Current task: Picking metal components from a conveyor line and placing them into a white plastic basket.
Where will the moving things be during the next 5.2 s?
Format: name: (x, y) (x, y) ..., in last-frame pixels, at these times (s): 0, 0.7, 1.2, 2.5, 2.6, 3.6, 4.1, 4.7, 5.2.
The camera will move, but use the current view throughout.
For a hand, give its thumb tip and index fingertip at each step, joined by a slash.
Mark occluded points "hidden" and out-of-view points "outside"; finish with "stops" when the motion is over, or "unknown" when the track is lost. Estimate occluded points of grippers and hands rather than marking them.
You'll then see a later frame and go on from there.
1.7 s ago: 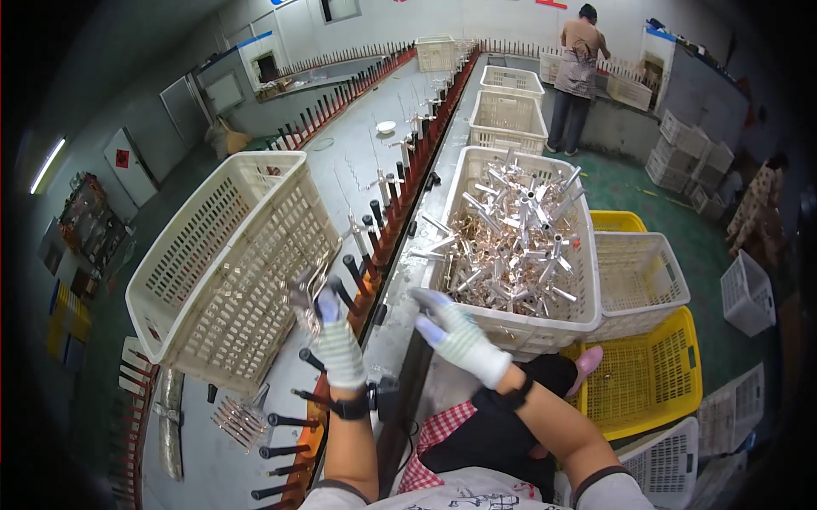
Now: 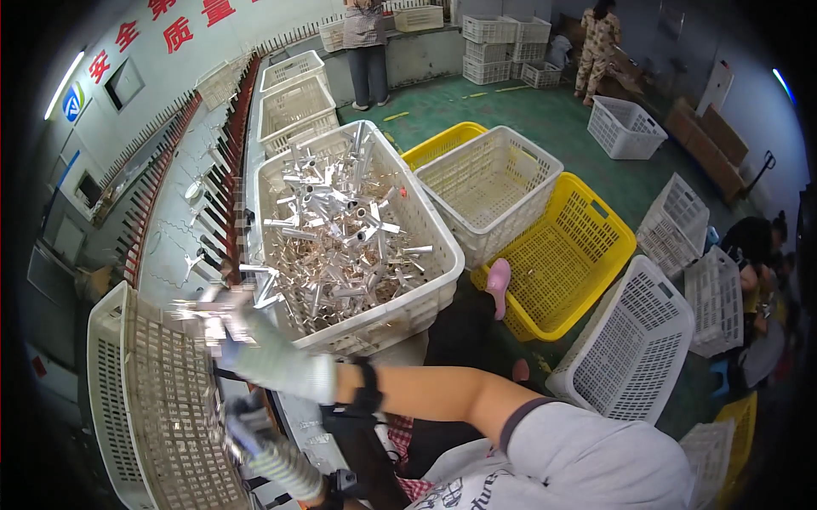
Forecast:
white basket full of metal parts: (351, 242) (351, 242) (344, 227) (335, 185) stops
bunch of Y-shaped metal parts: (214, 312) (375, 133) hidden hidden hidden hidden hidden hidden hidden
bunch of Y-shaped metal parts: hidden hidden hidden (244, 453) (241, 453) outside (248, 509) (297, 345) (490, 310)
bunch of Y-shaped metal parts: hidden hidden hidden hidden hidden (254, 372) (245, 342) (323, 328) hidden
left hand: (235, 417)/(226, 402) (327, 317)/(290, 288) (351, 295)/(328, 277) (252, 445)/(241, 442) (250, 448)/(239, 444) outside/(226, 509) outside/(230, 497) (304, 377)/(293, 371) (489, 346)/(479, 316)
right hand: (209, 334)/(213, 322) (383, 115)/(384, 108) (402, 189)/(413, 144) (331, 275)/(327, 252) (312, 303)/(302, 284) (249, 405)/(239, 391) (241, 366)/(232, 356) (317, 352)/(305, 334) (492, 322)/(486, 314)

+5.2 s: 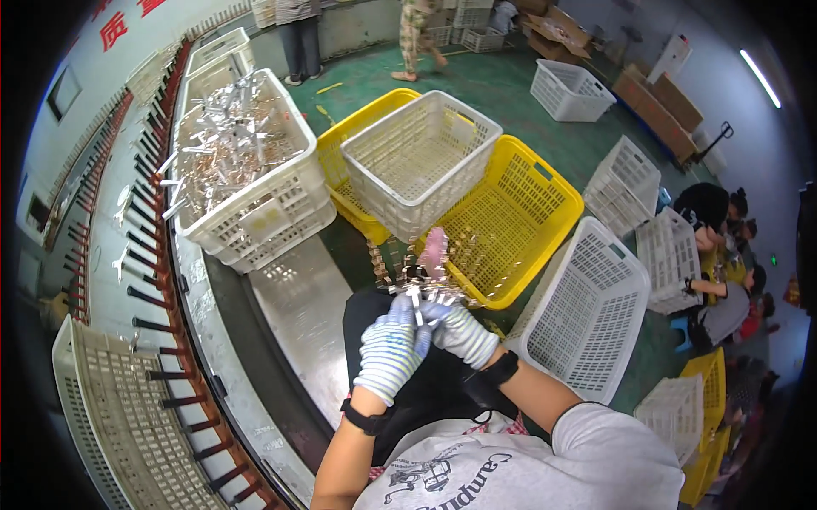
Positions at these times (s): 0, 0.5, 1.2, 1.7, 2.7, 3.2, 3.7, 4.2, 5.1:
yellow plastic basket: (508, 223) (508, 223) (492, 250) (483, 240) (478, 234) stops
bunch of Y-shaped metal parts: (421, 288) (495, 244) (457, 261) stops
bunch of Y-shaped metal parts: hidden hidden outside outside (203, 476) (160, 350) (145, 411) hidden hidden
Y-shaped metal part: hidden hidden hidden hidden hidden hidden (147, 323) (281, 53) (295, 138)
left hand: (422, 330)/(406, 299) (240, 370)/(210, 358) (209, 483)/(202, 488) (197, 496)/(194, 494) (219, 450)/(206, 455) (160, 353)/(156, 354) (138, 401)/(134, 387) (161, 174)/(152, 162) (208, 319)/(173, 335)
right hand: (423, 303)/(414, 294) (503, 252)/(505, 257) (481, 308)/(486, 299) (475, 310)/(480, 303) (259, 327)/(244, 313) (223, 326)/(217, 324) (151, 329)/(147, 319) (282, 60)/(290, 56) (291, 142)/(298, 134)

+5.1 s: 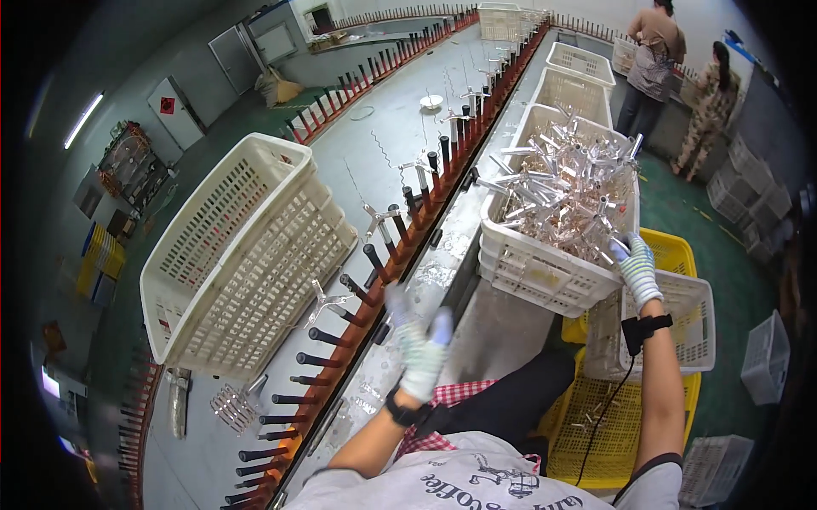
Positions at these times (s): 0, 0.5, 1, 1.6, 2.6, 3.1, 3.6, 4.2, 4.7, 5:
bunch of Y-shaped metal parts: (325, 302) (331, 342) (294, 327) (320, 310) (311, 338) (324, 334) (358, 318) (622, 401) hidden hidden
bunch of Y-shaped metal parts: hidden hidden hidden hidden (440, 211) (432, 191) (419, 167) (585, 452) (599, 412) (576, 392)
bunch of Y-shaped metal parts: hidden hidden hidden hidden hidden hidden hidden hidden (370, 221) (350, 244)
left hand: (443, 316)/(398, 287) (336, 332)/(330, 312) (314, 325)/(306, 309) (332, 317)/(329, 303) (317, 328)/(314, 313) (316, 330)/(320, 310) (360, 304)/(370, 296) (606, 406)/(611, 384) (427, 286)/(390, 261) (366, 237)/(358, 227)
right hand: (612, 246)/(619, 242) (563, 286)/(584, 259) (554, 276)/(570, 273) (505, 277)/(507, 275) (419, 229)/(412, 218) (405, 197)/(407, 185) (416, 178)/(414, 159) (594, 441)/(590, 445) (616, 398)/(612, 395) (588, 384)/(585, 375)

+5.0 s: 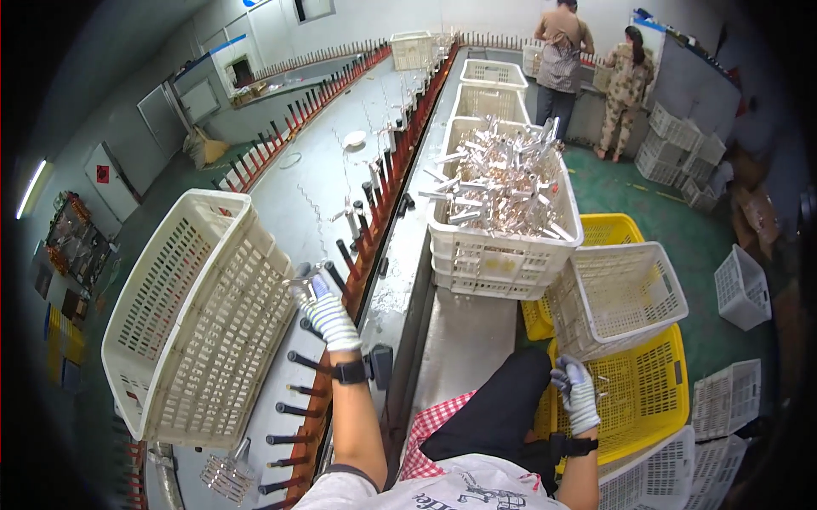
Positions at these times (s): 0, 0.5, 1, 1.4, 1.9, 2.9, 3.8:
bunch of Y-shaped metal parts: (306, 280) (334, 239) (353, 234) (329, 268) (606, 392) (606, 401) hidden
bunch of Y-shaped metal parts: hidden hidden hidden hidden hidden (311, 322) (317, 287)
left hand: (320, 273)/(311, 264) (342, 237)/(337, 231) (363, 235)/(347, 227) (336, 273)/(326, 264) (583, 409)/(602, 390) (324, 318)/(310, 303) (330, 282)/(317, 271)
right hand: (574, 364)/(567, 358) (616, 409)/(607, 399) (613, 421)/(605, 410) (573, 419)/(559, 410) (603, 405)/(604, 388) (583, 397)/(571, 391) (575, 400)/(564, 392)

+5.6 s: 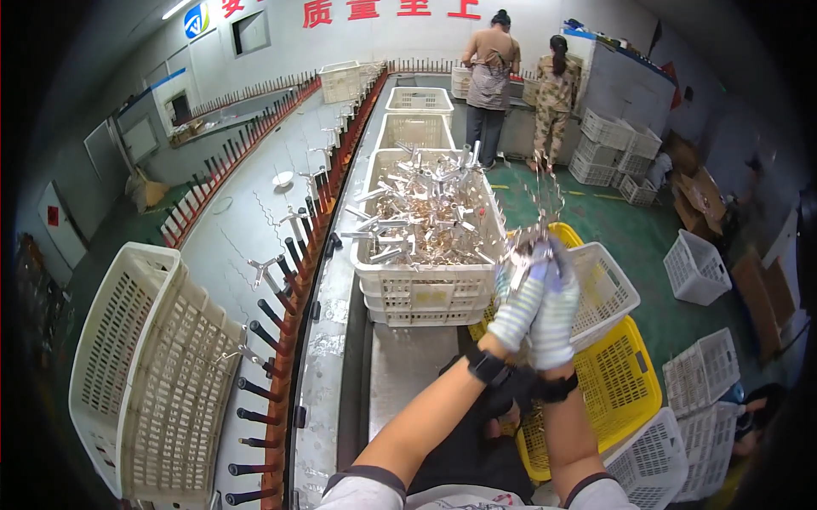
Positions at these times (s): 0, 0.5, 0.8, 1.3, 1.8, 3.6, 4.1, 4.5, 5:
white basket full of metal parts: (428, 238) (428, 238) (428, 238) (428, 238) (420, 233) (431, 218) stops
bunch of Y-shaped metal parts: (530, 249) (457, 160) hidden hidden hidden hidden hidden hidden hidden
bunch of Y-shaped metal parts: (243, 349) (243, 349) (223, 442) (247, 458) (238, 493) (291, 416) (231, 357) (411, 175) hidden
bunch of Y-shaped metal parts: hidden hidden hidden hidden hidden (290, 292) (412, 143) (434, 140) hidden
left hand: (547, 248)/(545, 244) (310, 423)/(266, 410) (229, 438)/(214, 428) (250, 446)/(237, 438) (246, 483)/(224, 482) (304, 404)/(283, 391) (248, 360)/(220, 328) (391, 186)/(393, 167) (325, 402)/(286, 404)
right hand: (549, 269)/(543, 249) (455, 176)/(460, 174) (453, 217)/(453, 194) (482, 252)/(483, 218) (476, 261)/(481, 245) (286, 300)/(278, 292) (401, 160)/(388, 147) (438, 137)/(435, 134) (488, 192)/(471, 176)

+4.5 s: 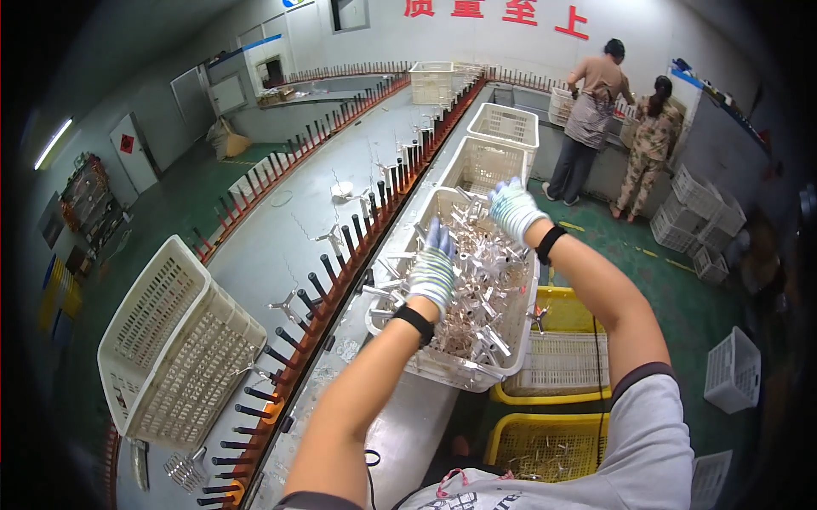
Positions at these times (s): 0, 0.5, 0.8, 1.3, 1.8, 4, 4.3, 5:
white basket full of metal parts: (457, 291) (457, 291) (444, 317) (451, 305) (459, 261) (474, 217) stops
bunch of Y-shaped metal parts: hidden (228, 407) (233, 426) (242, 437) (198, 460) (246, 373) (351, 204) hidden
bunch of Y-shaped metal parts: hidden hidden hidden hidden hidden (321, 243) (537, 133) hidden
left hand: (424, 257)/(434, 233) (301, 434)/(271, 425) (249, 437)/(230, 429) (247, 433)/(241, 424) (214, 452)/(194, 444) (258, 364)/(241, 354) (358, 207)/(358, 191) (466, 227)/(476, 209)
right hand: (496, 203)/(495, 197) (499, 326)/(483, 311) (465, 364)/(469, 338) (473, 363)/(480, 337) (490, 303)/(490, 278) (314, 261)/(302, 246) (544, 136)/(539, 124) (487, 165)/(481, 160)

